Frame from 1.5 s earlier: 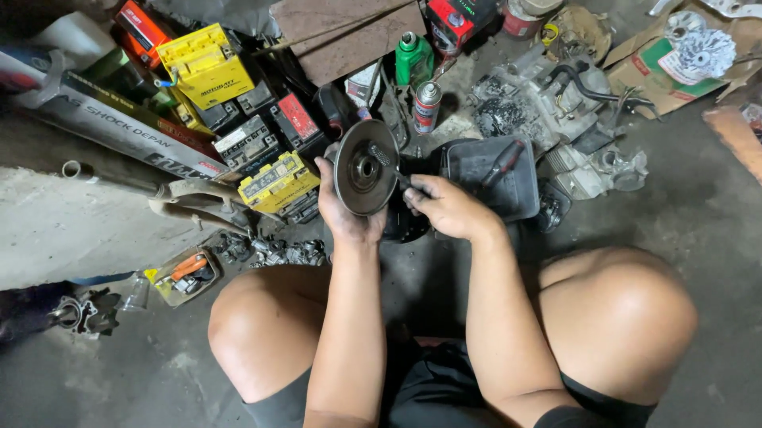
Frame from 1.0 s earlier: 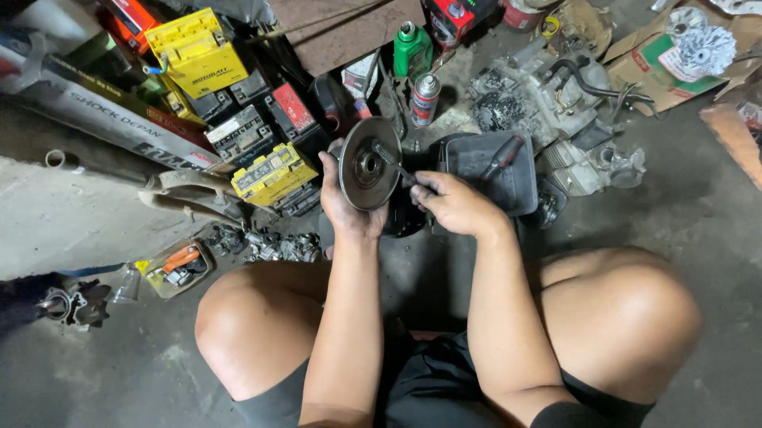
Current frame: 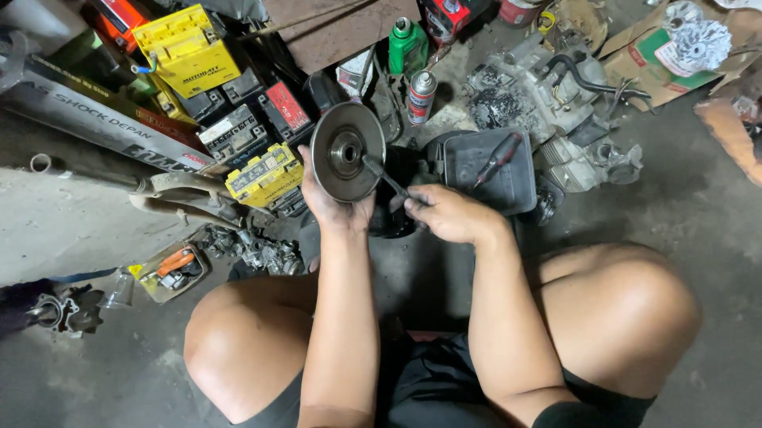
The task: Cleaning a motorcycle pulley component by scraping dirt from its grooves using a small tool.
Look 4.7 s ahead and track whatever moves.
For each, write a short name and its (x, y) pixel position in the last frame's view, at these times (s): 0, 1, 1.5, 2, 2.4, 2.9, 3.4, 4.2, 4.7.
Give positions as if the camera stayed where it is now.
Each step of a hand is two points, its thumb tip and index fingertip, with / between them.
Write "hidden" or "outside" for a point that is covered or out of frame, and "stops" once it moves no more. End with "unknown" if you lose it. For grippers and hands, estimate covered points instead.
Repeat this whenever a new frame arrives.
round metal pulley half: (348, 152) (372, 149) (383, 156) (365, 157) (371, 156) (356, 153) (359, 163) (355, 164) (367, 165)
small dark wire brush: (395, 187) (406, 192) (400, 176) (412, 157) (400, 158) (409, 173) (398, 196) (425, 180) (420, 185)
left hand: (300, 149)/(322, 139) (330, 138)/(358, 131) (342, 137)/(369, 133) (323, 140)/(351, 135) (329, 138)/(358, 134) (320, 140)/(348, 125) (305, 141)/(339, 131) (297, 155)/(311, 139) (312, 152)/(333, 139)
right hand: (409, 205)/(408, 221) (424, 203)/(424, 214) (420, 190)/(415, 200) (422, 176)/(420, 175) (416, 170)/(413, 168) (429, 196)/(427, 199) (417, 203)/(412, 203) (438, 196)/(439, 201) (420, 198)/(431, 201)

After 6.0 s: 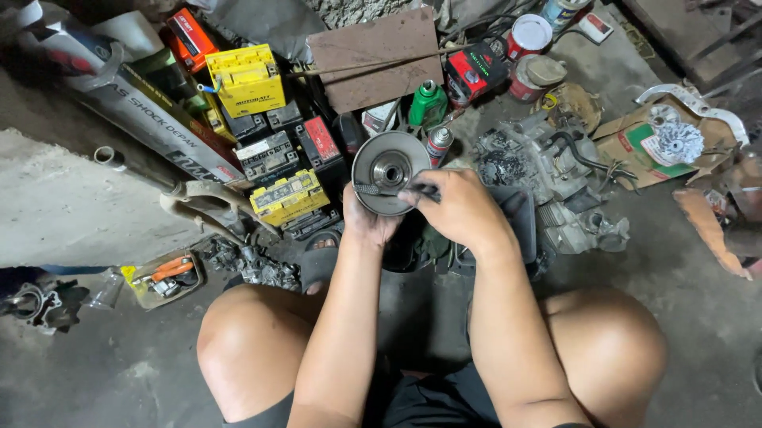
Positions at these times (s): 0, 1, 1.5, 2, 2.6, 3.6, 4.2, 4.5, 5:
round metal pulley half: (392, 174) (389, 179) (374, 179) (372, 178) (373, 173) (371, 176) (373, 178) (371, 179) (379, 181)
small dark wire brush: (398, 191) (420, 210) (417, 193) (419, 177) (415, 183) (395, 213) (415, 191) (396, 217) (417, 182)
left hand: (373, 170)/(384, 158) (360, 172)/(377, 166) (352, 174)/(364, 163) (344, 168)/(360, 162) (341, 163)/(346, 158) (331, 166)/(338, 157) (337, 166)/(346, 161) (336, 172)/(351, 168) (342, 168)/(356, 162)
right hand: (414, 193)/(413, 187) (430, 213)/(429, 207) (430, 199)/(429, 194) (423, 184)/(423, 183) (426, 189)/(421, 190) (405, 218)/(399, 218) (420, 204)/(414, 204) (407, 219)/(404, 220) (428, 188)/(422, 188)

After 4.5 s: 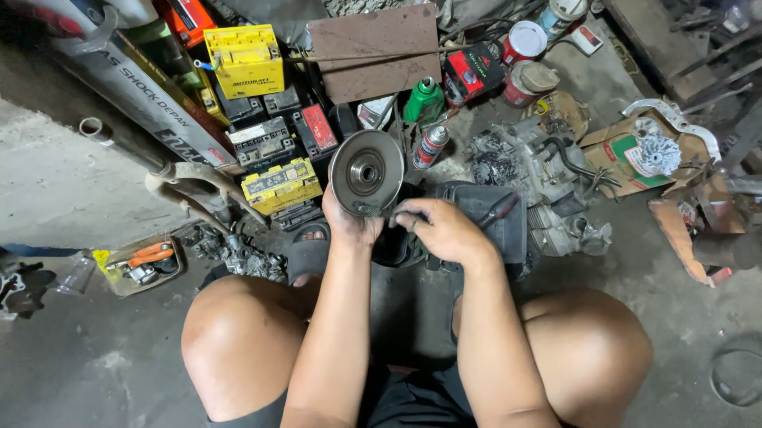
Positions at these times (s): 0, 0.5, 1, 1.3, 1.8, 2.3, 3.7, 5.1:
round metal pulley half: (367, 174) (376, 175) (383, 177) (381, 176) (378, 176) (381, 178) (381, 183) (386, 183)
small dark wire brush: (392, 213) (416, 179) (414, 187) (415, 186) (412, 190) (414, 186) (413, 197) (414, 190)
left hand: (332, 164)/(347, 161) (340, 160)/(354, 155) (346, 160)/(360, 158) (345, 161)/(358, 160) (345, 163)/(355, 162) (347, 163)/(355, 161) (347, 162)/(358, 159) (338, 164)/(342, 155)
right hand: (403, 215)/(399, 217) (426, 186)/(419, 185) (425, 193)/(421, 189) (426, 194)/(423, 189) (429, 201)/(423, 198) (425, 197)/(419, 193) (431, 202)/(426, 201) (422, 197)/(415, 196)

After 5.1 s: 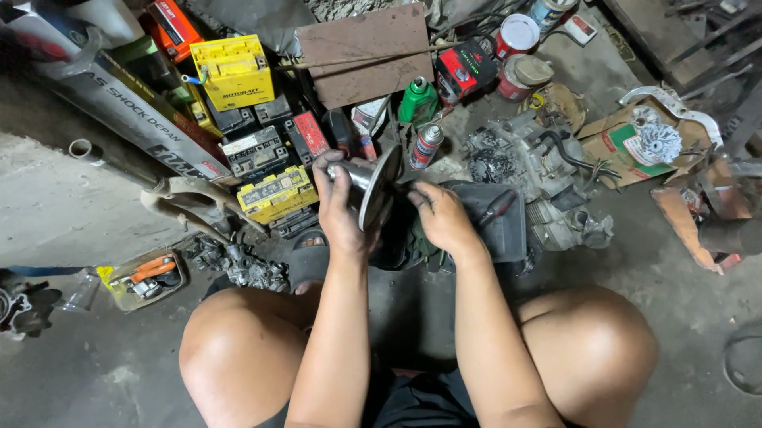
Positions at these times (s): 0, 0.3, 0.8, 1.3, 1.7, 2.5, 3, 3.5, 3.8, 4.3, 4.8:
round metal pulley half: (377, 185) (381, 187) (362, 179) (355, 175) (363, 178) (361, 183) (360, 183) (357, 179) (355, 182) (364, 181) (364, 181)
small dark wire brush: (407, 190) (412, 183) (386, 210) (378, 217) (386, 216) (406, 185) (393, 203) (383, 209) (385, 208) (398, 196) (392, 208)
left hand: (328, 169)/(332, 159) (331, 171)/(334, 161) (311, 171)/(315, 162) (305, 173)/(308, 162) (313, 166)/(317, 156) stops
right hand: (416, 198)/(409, 196) (416, 192)/(411, 188) (390, 208)/(384, 208) (382, 215)/(378, 215) (390, 212)/(385, 214) (411, 185)/(405, 181) (395, 199)/(391, 197) (385, 211)/(383, 212) (392, 208)/(389, 211) (399, 198)/(394, 199) (392, 209)/(389, 209)

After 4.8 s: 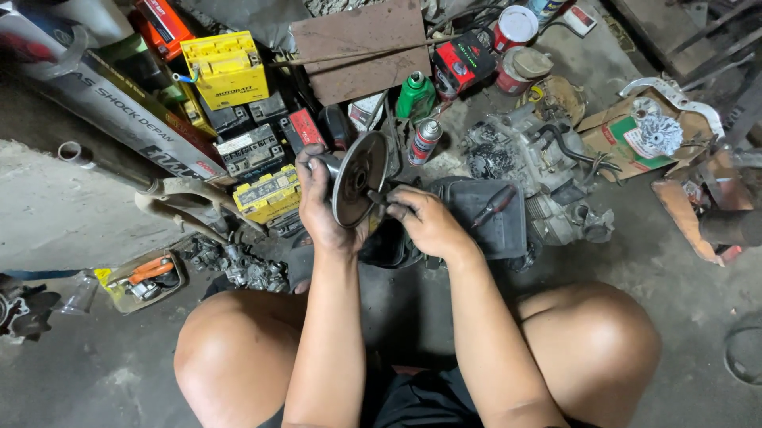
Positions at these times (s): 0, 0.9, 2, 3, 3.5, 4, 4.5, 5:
round metal pulley half: (358, 178) (362, 179) (379, 189) (382, 189) (357, 182) (345, 181) (360, 185) (355, 185)
small dark wire brush: (388, 204) (389, 205) (395, 196) (406, 180) (402, 179) (391, 197) (386, 206) (394, 196)
left hand: (308, 163)/(314, 152) (311, 161)/(318, 153) (339, 161)/(347, 154) (341, 164)/(350, 157) (313, 163)/(324, 157) (301, 164)/(311, 156) stops
right hand: (389, 205)/(385, 206) (390, 210)/(389, 213) (397, 195)/(394, 195) (410, 181)/(407, 178) (404, 183)/(401, 183) (397, 200)/(394, 206) (391, 213)/(384, 218) (400, 201)/(393, 208)

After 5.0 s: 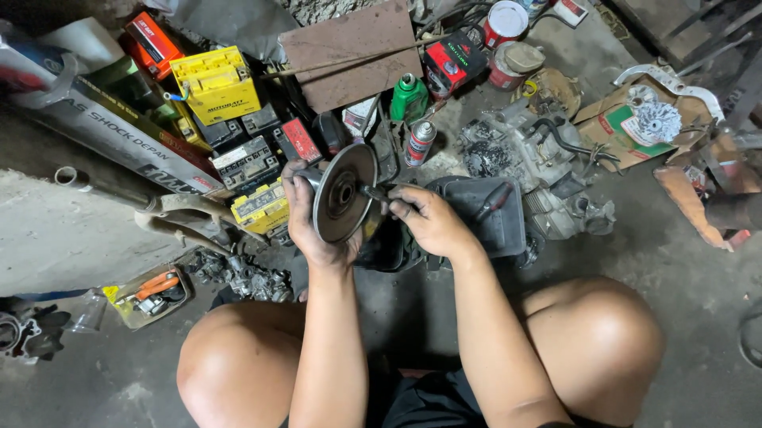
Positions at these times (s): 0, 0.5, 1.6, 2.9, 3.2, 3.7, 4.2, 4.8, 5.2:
round metal pulley half: (344, 193) (343, 190) (336, 188) (344, 188) (346, 187) (361, 193) (353, 192) (336, 188) (346, 186)
small dark wire brush: (387, 200) (369, 235) (365, 232) (373, 222) (395, 187) (372, 209) (375, 199) (413, 180) (409, 188)
left hand: (289, 180)/(296, 167) (290, 180)/(296, 169) (286, 181)/(295, 170) (296, 177)/(302, 167) (299, 174)/(304, 164) (317, 170)/(326, 162) (311, 173)/(321, 165) (292, 176)/(298, 167) (303, 174)/(301, 164)
right hand: (393, 205)/(386, 212) (372, 235)/(369, 242) (370, 232)/(368, 243) (381, 224)/(382, 235) (404, 193)/(399, 198) (378, 206)/(375, 207) (382, 200)/(377, 199) (423, 189)/(419, 189) (419, 197)/(417, 195)

